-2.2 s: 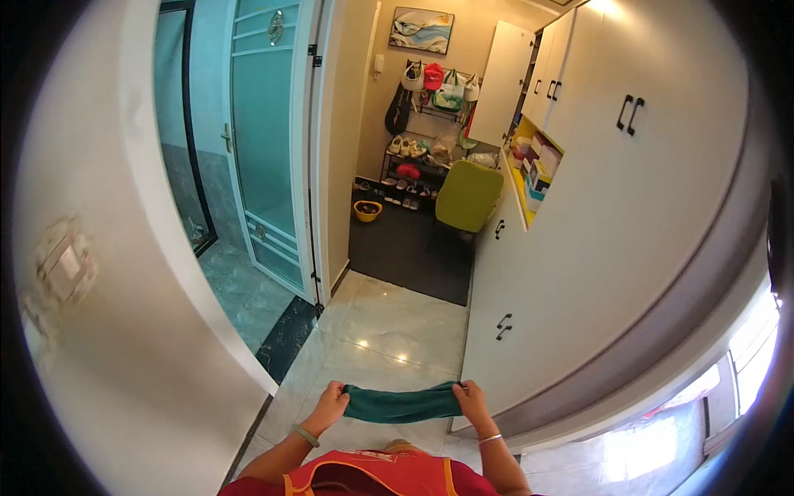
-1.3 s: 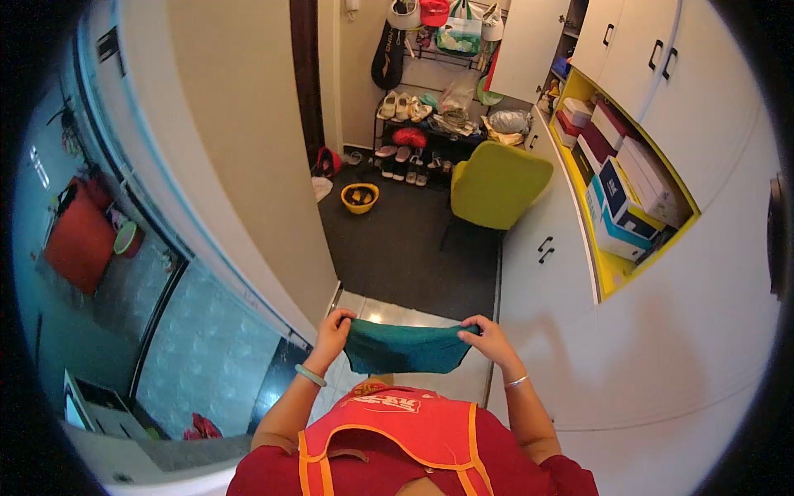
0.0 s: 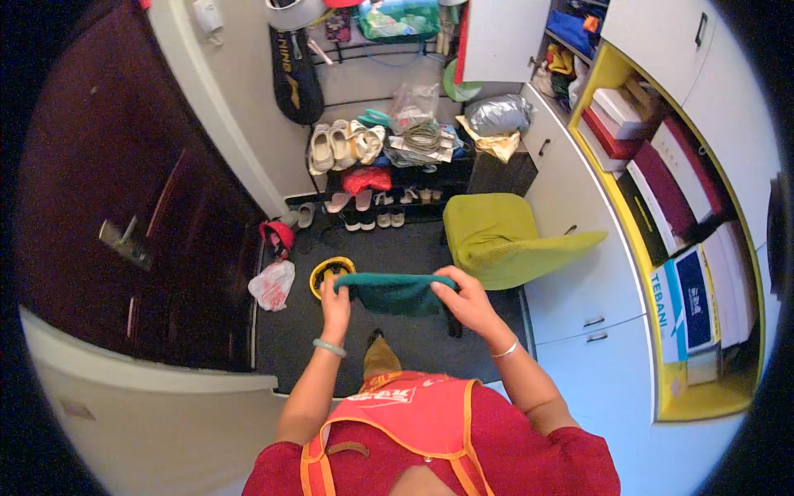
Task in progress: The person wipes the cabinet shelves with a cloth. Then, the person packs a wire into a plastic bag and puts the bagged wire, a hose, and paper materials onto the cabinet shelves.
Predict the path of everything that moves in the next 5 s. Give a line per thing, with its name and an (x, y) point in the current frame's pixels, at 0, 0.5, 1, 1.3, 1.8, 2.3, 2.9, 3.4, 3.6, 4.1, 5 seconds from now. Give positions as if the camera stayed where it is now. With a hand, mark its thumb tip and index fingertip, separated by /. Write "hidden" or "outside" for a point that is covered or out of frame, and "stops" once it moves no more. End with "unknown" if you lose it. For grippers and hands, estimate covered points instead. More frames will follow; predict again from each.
teal and gray cleaning cloth: (395, 293) (380, 220) (509, 218) (527, 226) (525, 230) (525, 233) (548, 212) (558, 192) (567, 195) (587, 91) outside
left hand: (344, 284)/(343, 277) (396, 228)/(404, 222) (497, 198)/(507, 203) (528, 209)/(530, 215) (531, 214)/(528, 224) (530, 223)/(530, 228) (557, 199)/(559, 201) (548, 194)/(550, 202) (547, 214)/(551, 223) (572, 168)/(579, 186) outside
right hand: (434, 286)/(434, 280) (378, 230)/(383, 229) (547, 213)/(549, 218) (557, 216)/(562, 223) (554, 220)/(560, 225) (554, 221)/(558, 227) (566, 229)/(571, 230) (572, 187)/(580, 188) (581, 164)/(588, 167) (588, 138)/(594, 145) outside

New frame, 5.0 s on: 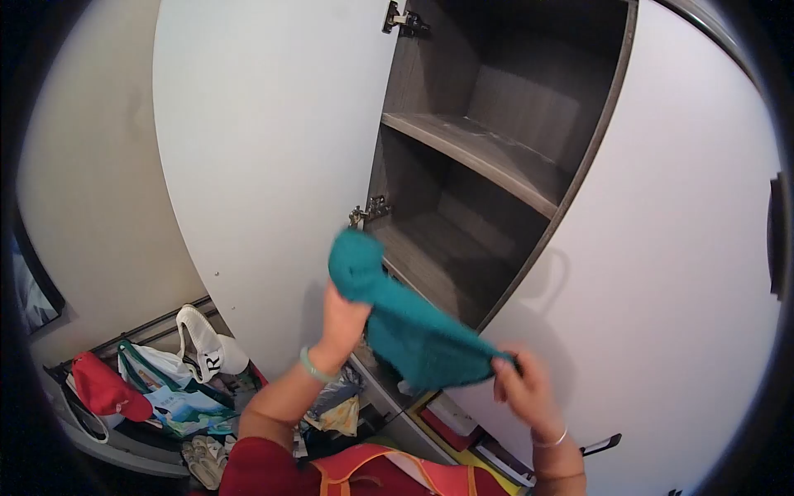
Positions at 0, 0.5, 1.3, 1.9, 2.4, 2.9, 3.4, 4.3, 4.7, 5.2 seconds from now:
teal and gray cleaning cloth: (412, 329) (500, 141) (516, 173) (514, 166) (504, 157) (552, 168) (500, 130) (436, 126) (419, 135) (377, 198)
left hand: (375, 289)/(365, 262) (466, 89)/(448, 73) (507, 165)/(515, 163) (492, 151)/(495, 156) (480, 133)/(475, 145) (479, 137)/(478, 146) (474, 127)/(470, 140) (416, 123)/(408, 107) (409, 137)/(394, 108) (394, 235)/(361, 177)
right hand: (497, 367)/(491, 358) (574, 121)/(575, 104) (533, 181)/(537, 180) (514, 157)/(533, 176) (498, 145)/(517, 168) (514, 147)/(531, 158) (496, 144)/(509, 151) (412, 121)/(412, 119) (400, 108)/(402, 107) (395, 171)/(378, 158)

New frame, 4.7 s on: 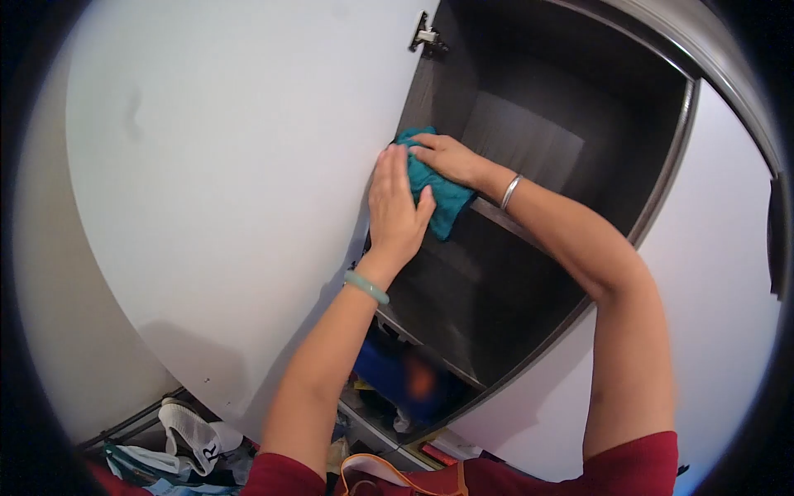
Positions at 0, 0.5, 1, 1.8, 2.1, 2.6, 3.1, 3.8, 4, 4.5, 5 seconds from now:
teal and gray cleaning cloth: (437, 186) (441, 304) (476, 363) (451, 410) (424, 423) (370, 435) (370, 443) (414, 420) (447, 423) (537, 250) (512, 278)
left hand: (430, 191)/(411, 152) (468, 349)/(435, 290) (431, 375)/(436, 359) (437, 394)/(434, 378) (368, 404)/(363, 399) (265, 432)/(250, 429) (326, 426)/(326, 423) (392, 422)/(389, 398) (399, 402)/(396, 374) (537, 118)/(524, 113) (554, 233)/(545, 228)
right hand: (412, 149)/(407, 145) (458, 263)/(429, 242) (499, 333)/(473, 321) (461, 370)/(455, 355) (477, 347)/(471, 341) (438, 356)/(437, 351) (392, 393)/(388, 392) (443, 397)/(432, 383) (494, 369)/(489, 354) (626, 165)/(626, 155) (583, 242)/(581, 240)

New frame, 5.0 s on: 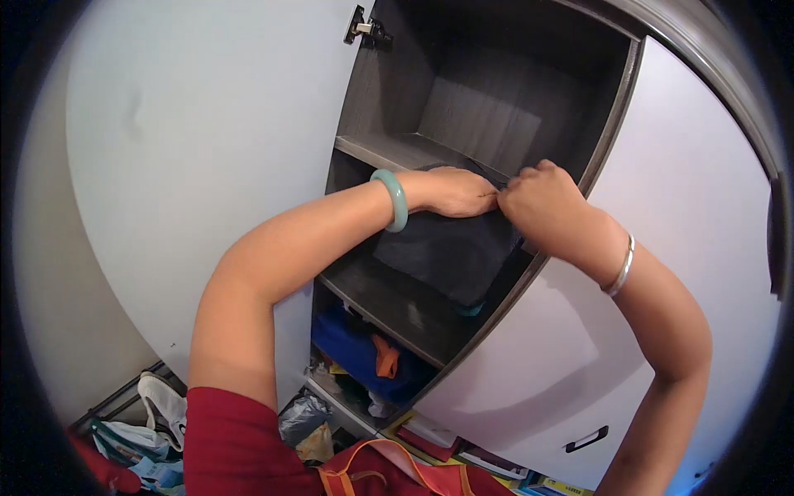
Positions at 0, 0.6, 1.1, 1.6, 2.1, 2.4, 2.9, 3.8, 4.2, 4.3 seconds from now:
teal and gray cleaning cloth: (453, 248) (488, 254) (494, 204) (535, 220) (545, 197) (567, 160) (540, 220) (550, 150) (506, 190) (504, 193)
left hand: (494, 204)/(490, 201) (535, 228)/(534, 228) (543, 191)/(538, 188) (536, 204)/(537, 205) (585, 100)/(581, 100) (601, 54)/(597, 55) (577, 164)/(587, 160) (603, 92)/(601, 97) (577, 159)/(576, 168) (575, 167)/(573, 175)
right hand: (523, 211)/(521, 209) (560, 194)/(563, 191) (567, 195)/(565, 193) (547, 187)/(538, 170) (556, 186)/(547, 171) (560, 179)/(550, 172) (549, 176)/(552, 175) (563, 180)/(565, 174) (559, 171)/(568, 174) (559, 174)/(566, 175)

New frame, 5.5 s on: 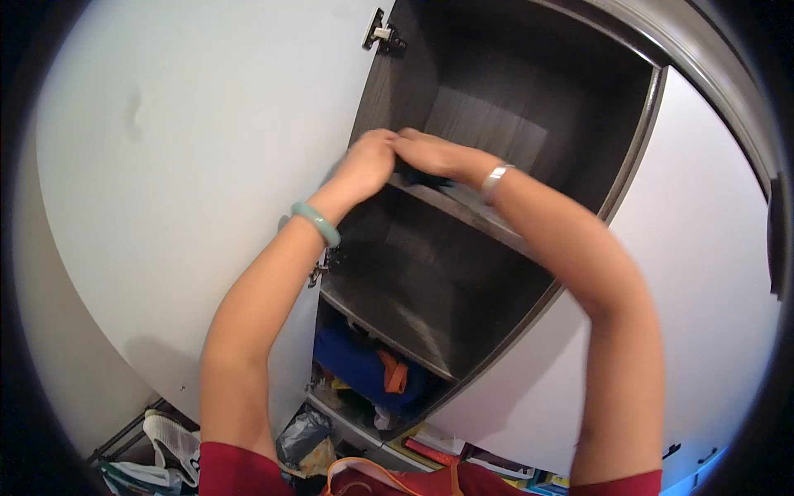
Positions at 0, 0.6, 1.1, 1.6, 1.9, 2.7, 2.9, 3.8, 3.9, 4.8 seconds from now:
teal and gray cleaning cloth: (419, 176) (494, 186) (480, 176) (476, 94) (466, 136) (495, 154) (484, 166) (455, 160) (435, 133) (421, 137)
left hand: (386, 143)/(395, 135) (465, 174)/(463, 170) (464, 164)/(467, 159) (444, 102)/(451, 81) (440, 144)/(446, 131) (477, 166)/(486, 154) (466, 186)/(459, 182) (440, 132)/(445, 123) (432, 96)/(433, 84) (405, 148)/(404, 139)
right hand: (389, 140)/(398, 144) (475, 172)/(489, 173) (481, 161)/(481, 158) (456, 67)/(461, 52) (452, 120)/(449, 99) (485, 137)/(482, 129) (476, 170)/(481, 163) (442, 132)/(443, 124) (433, 90)/(442, 85) (416, 119)/(421, 118)

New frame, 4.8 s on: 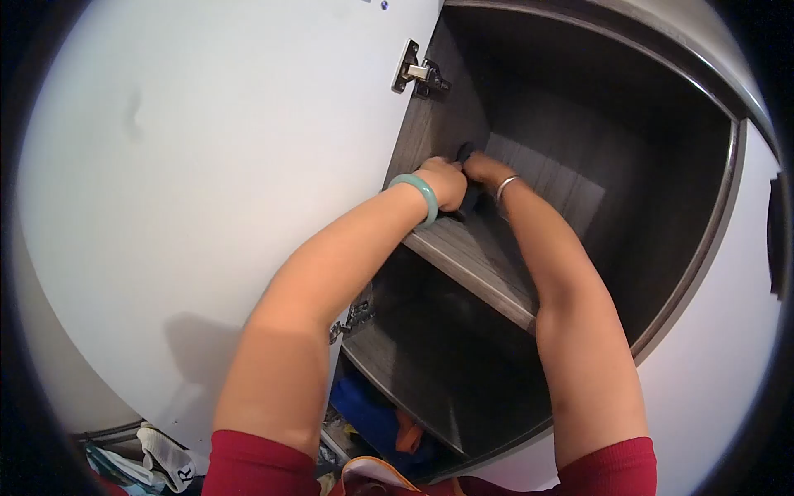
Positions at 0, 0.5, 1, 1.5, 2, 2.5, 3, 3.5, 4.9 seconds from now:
teal and gray cleaning cloth: (468, 184) (507, 132) (461, 201) (423, 186) (621, 306) (590, 324) (597, 291) (595, 273) (480, 212)
left hand: (447, 197)/(448, 186) (491, 136)/(495, 120) (423, 219)/(425, 202) (418, 231)/(407, 221) (611, 324)/(620, 291) (574, 339)/(575, 327) (573, 311)/(553, 311) (573, 316)/(544, 317) (539, 280)/(513, 282)
right hand: (464, 162)/(471, 161) (492, 95)/(486, 97) (438, 181)/(441, 190) (415, 182)/(419, 172) (617, 266)/(614, 252) (579, 307)/(581, 298) (564, 265)/(579, 268) (562, 264)/(571, 265) (473, 207)/(472, 203)

